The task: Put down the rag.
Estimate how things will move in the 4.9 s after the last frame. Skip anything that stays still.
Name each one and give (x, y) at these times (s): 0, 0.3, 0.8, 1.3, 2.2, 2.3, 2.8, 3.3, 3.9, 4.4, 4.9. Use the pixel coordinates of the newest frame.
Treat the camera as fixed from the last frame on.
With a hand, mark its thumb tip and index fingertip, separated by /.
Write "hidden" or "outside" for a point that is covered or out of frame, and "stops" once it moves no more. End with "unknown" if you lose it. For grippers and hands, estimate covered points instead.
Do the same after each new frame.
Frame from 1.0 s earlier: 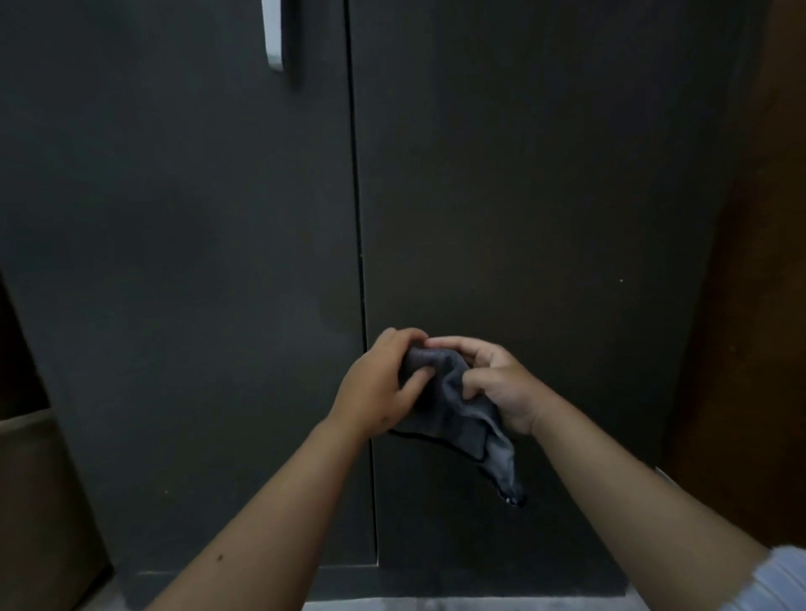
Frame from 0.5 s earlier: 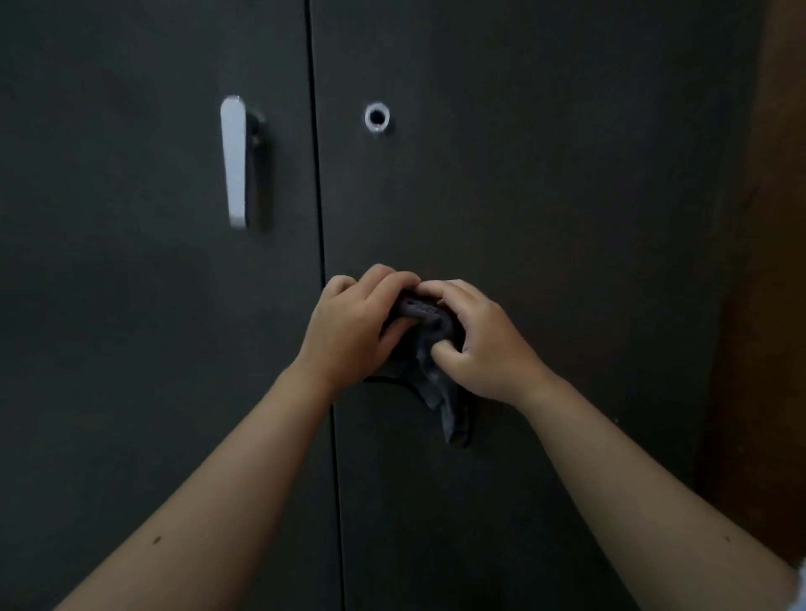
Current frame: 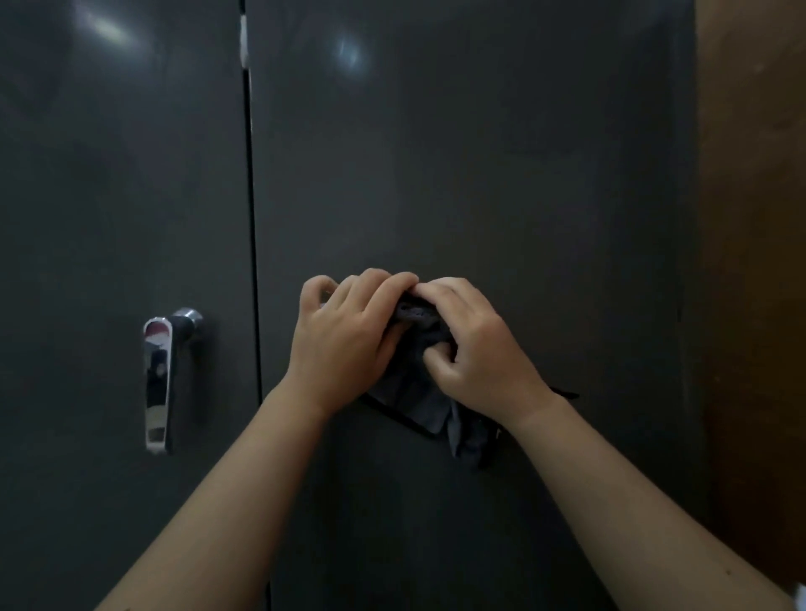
dark gray and purple rag: (422, 375) (434, 375) (396, 415) outside (240, 111) (202, 26) outside outside hidden hidden outside
left hand: (400, 308)/(402, 277) (411, 300)/(415, 268) (364, 352)/(374, 319) (262, 554)/(278, 501) (239, 73)/(256, 34) (212, 8)/outside outside outside outside outside outside
right hand: (441, 344)/(409, 289) (449, 337)/(421, 283) (413, 382)/(389, 327) (335, 577)/(315, 498) (344, 159)/(333, 138) (281, 76)/(306, 70) outside outside unknown

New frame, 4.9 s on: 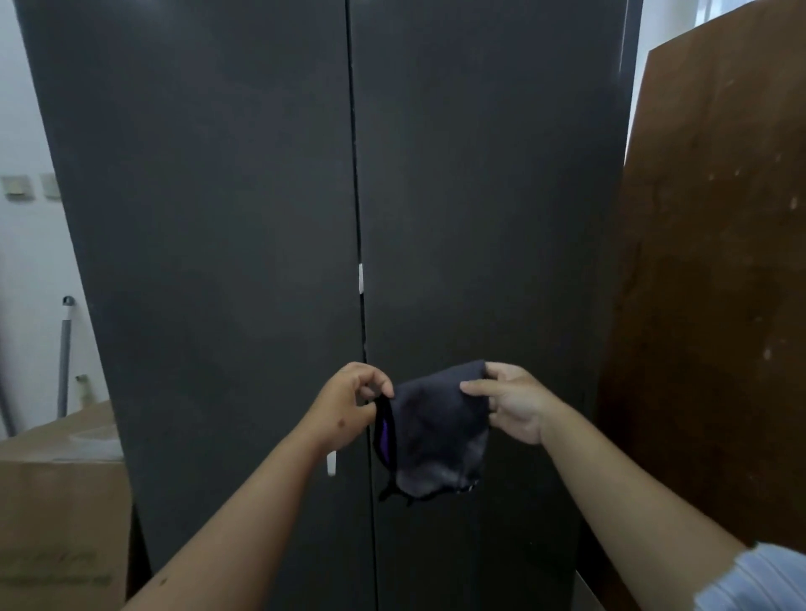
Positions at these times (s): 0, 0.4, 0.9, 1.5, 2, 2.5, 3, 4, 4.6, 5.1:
dark gray and purple rag: (432, 431) (443, 424) (420, 432) (300, 416) (168, 415) (111, 414) (94, 406) (54, 390) (100, 397) (109, 436)
left hand: (376, 403)/(389, 399) (388, 395)/(397, 391) (376, 406)/(381, 381) (251, 375)/(235, 363) (112, 363)/(139, 369) (79, 370)/(95, 379) (63, 416)/(55, 358) (34, 399)/(47, 363) (74, 394)/(80, 389) (91, 429)/(100, 427)
right hand: (458, 389)/(453, 376) (466, 376)/(481, 378) (437, 407)/(440, 374) (319, 358)/(320, 363) (181, 376)/(191, 382) (139, 410)/(142, 392) (110, 399)/(125, 370) (51, 397)/(90, 363) (114, 398)/(131, 389) (125, 434)/(139, 425)

